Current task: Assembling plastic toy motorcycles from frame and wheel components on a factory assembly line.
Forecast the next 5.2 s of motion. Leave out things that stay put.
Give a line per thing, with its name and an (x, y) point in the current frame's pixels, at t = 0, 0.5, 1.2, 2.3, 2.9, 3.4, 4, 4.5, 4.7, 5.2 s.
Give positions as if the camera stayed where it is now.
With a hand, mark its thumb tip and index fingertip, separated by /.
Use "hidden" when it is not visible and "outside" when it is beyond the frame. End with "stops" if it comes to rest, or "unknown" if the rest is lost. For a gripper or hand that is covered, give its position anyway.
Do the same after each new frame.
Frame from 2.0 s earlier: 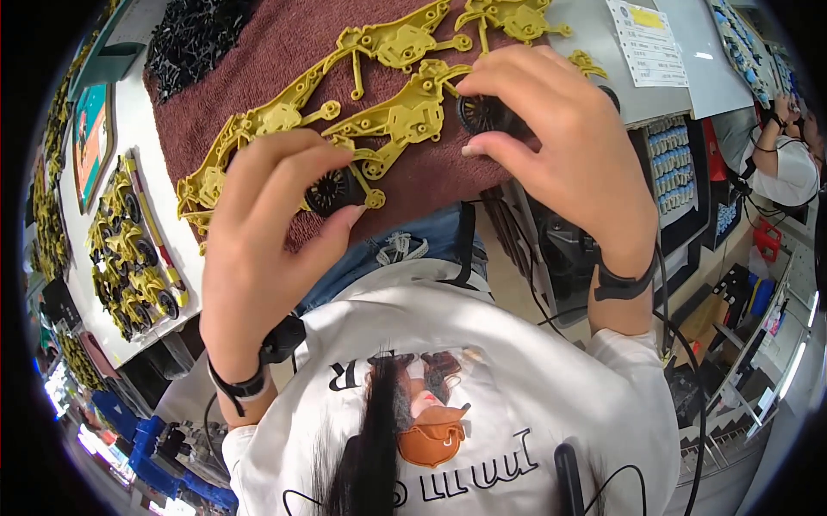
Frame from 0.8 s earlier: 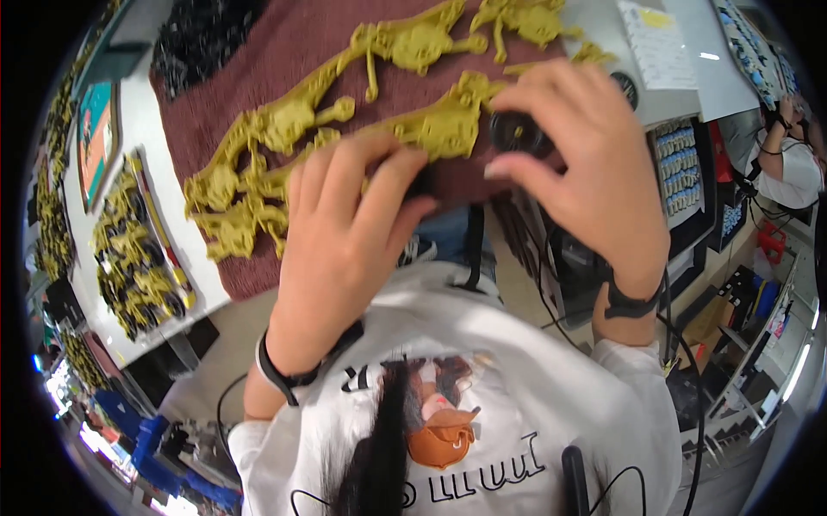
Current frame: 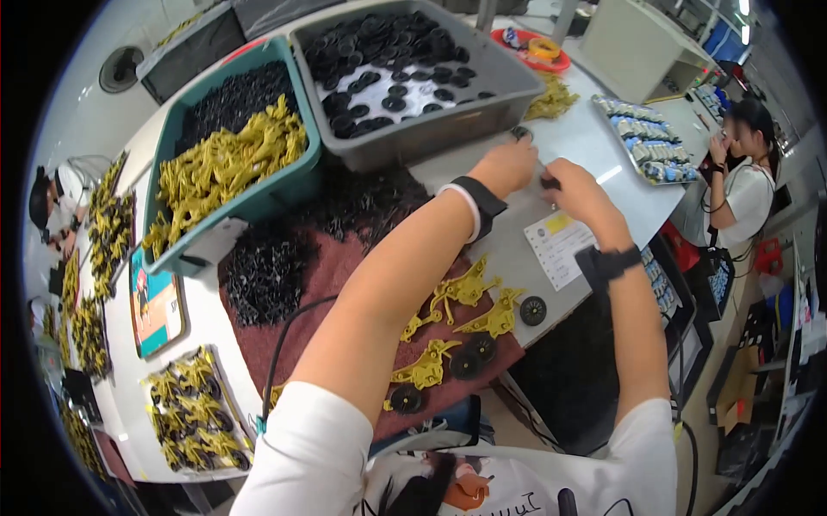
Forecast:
black spoked toy wheel: (549, 181) (586, 219) (607, 273) (392, 395) (388, 399) (399, 394) (394, 395) (393, 397) (393, 397) hidden
black spoked toy wheel: (521, 134) (521, 134) (521, 134) (327, 423) (311, 419) (329, 418) (336, 414) (333, 418) (333, 418) hidden
left hand: (525, 165)/(532, 152) (530, 161)/(529, 156) (506, 187)/(506, 176) (336, 434)/(322, 406) (322, 428)/(308, 404) (338, 429)/(320, 404) (342, 430)/(323, 400) (269, 375)/(267, 356) (297, 414)/(292, 400) (313, 432)/(295, 420)
right hand: (546, 192)/(549, 179) (586, 232)/(588, 209) (612, 298)/(615, 260) (404, 410)/(386, 386) (398, 416)/(382, 394) (410, 409)/(393, 391) (411, 413)/(393, 390) (608, 234)/(606, 208) (616, 127)/(608, 109) (408, 25)/(416, 5)

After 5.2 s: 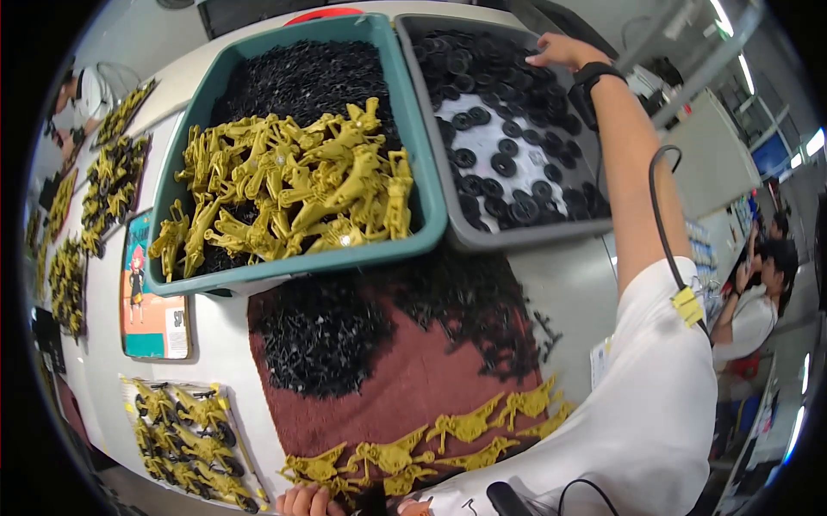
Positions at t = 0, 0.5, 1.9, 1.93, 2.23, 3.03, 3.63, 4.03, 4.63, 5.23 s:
handful of black wheels: hidden hidden hidden hidden hidden (485, 194) (485, 192) (516, 123) (615, 282) (589, 283)
left hand: (334, 495)/(319, 486) (336, 505)/(329, 497) (315, 500)/(313, 497) (315, 501)/(313, 498) (316, 500)/(314, 496) (322, 493)/(322, 489) (320, 494)/(319, 490) (322, 496)/(320, 494) (310, 496)/(308, 489) (302, 489)/(299, 485)
right hand: (530, 65)/(540, 44) (486, 87)/(480, 54) (459, 143)/(432, 104) (463, 153)/(433, 111) (497, 175)/(444, 140) (510, 219)/(449, 154) (509, 219)/(460, 169) (524, 160)/(493, 123) (606, 308)/(599, 270) (624, 297)/(628, 265)

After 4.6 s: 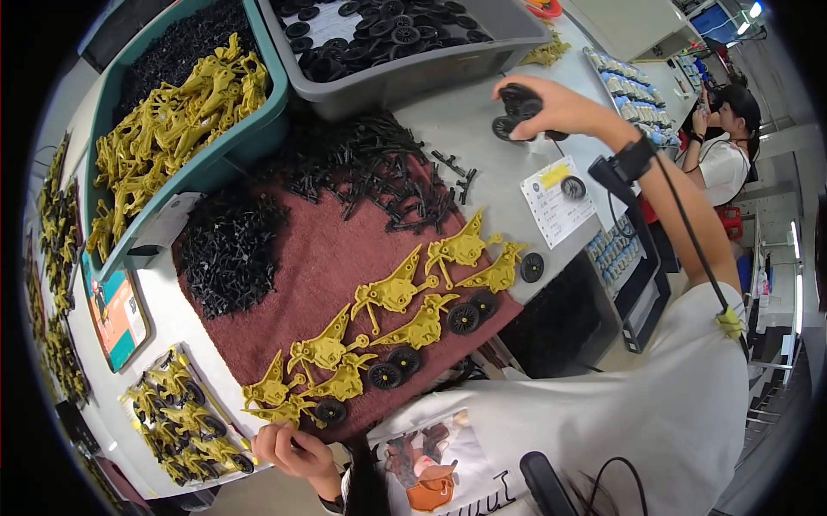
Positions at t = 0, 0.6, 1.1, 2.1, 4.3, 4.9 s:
handful of black wheels: (522, 110) (494, 120) stops
handful of black wheels: hidden hidden hidden hidden (404, 66) (425, 24)
black spoked toy wheel: (572, 188) hidden hidden (547, 318) hidden hidden
left hand: (291, 434)/(283, 426) (278, 428)/(273, 424) (271, 427)/(261, 417) (267, 425)/(259, 417) unknown
right hand: (521, 139)/(502, 104) (538, 123)/(529, 88) (562, 315)/(562, 312) (558, 312)/(561, 309) (398, 73)/(339, 50) (407, 34)/(382, 29)

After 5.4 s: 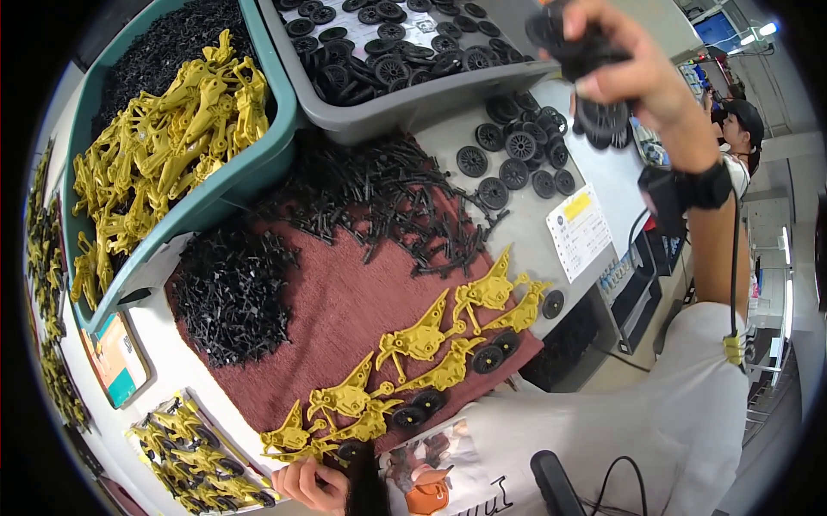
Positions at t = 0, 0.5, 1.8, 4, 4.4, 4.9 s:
handful of black wheels: (584, 62) (520, 139) (516, 137) (516, 137) (516, 137) hidden
handful of black wheels: hidden hidden hidden (396, 19) (595, 47) (515, 141)
right hand: (586, 85)/(563, 33) (520, 164)/(506, 136) outside (425, 53)/(361, 14) (603, 110)/(567, 16) (518, 185)/(497, 118)

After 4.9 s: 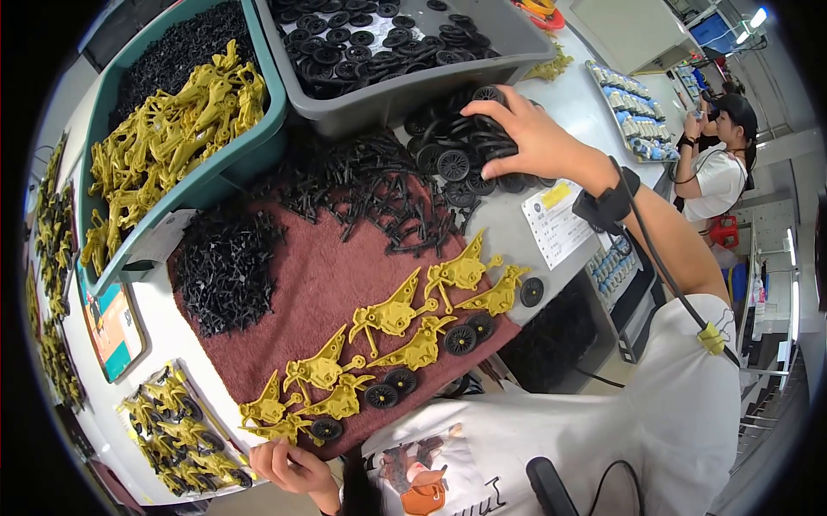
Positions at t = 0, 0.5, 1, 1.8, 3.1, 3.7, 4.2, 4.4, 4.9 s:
handful of black wheels: hidden hidden hidden (434, 50) (409, 11) (506, 115) (498, 138) (501, 138) hidden
black spoked toy wheel: hidden (585, 227) (570, 198) hidden hidden hidden hidden hidden hidden
right hand: (494, 173)/(470, 110) (585, 174)/(575, 139) (567, 209)/(568, 186) (416, 52)/(409, 38) (427, 38)/(384, 8) (511, 135)/(496, 107) (495, 186)/(470, 138) (517, 201)/(494, 154) (580, 164)/(566, 126)

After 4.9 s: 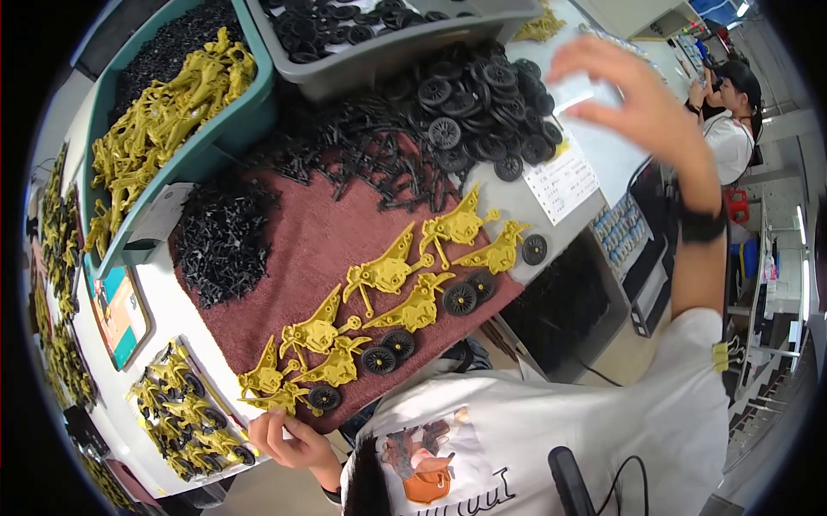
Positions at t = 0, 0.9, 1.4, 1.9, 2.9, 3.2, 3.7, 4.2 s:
handful of black wheels: hidden (329, 37) (350, 55) (363, 37) (535, 103) (518, 104) hidden hidden
left hand: (283, 420)/(276, 413) (293, 419)/(291, 419) (291, 418)/(285, 415) (295, 421)/(287, 417) (284, 421)/(279, 415) (284, 421)/(277, 412) (296, 415)/(285, 415) (305, 420)/(293, 415)
right hand: (575, 113)/(556, 76) (335, 65)/(297, 27) (386, 64)/(321, 55) (390, 46)/(348, 45) (531, 117)/(527, 80) (538, 153)/(517, 81) outside (282, 12)/outside

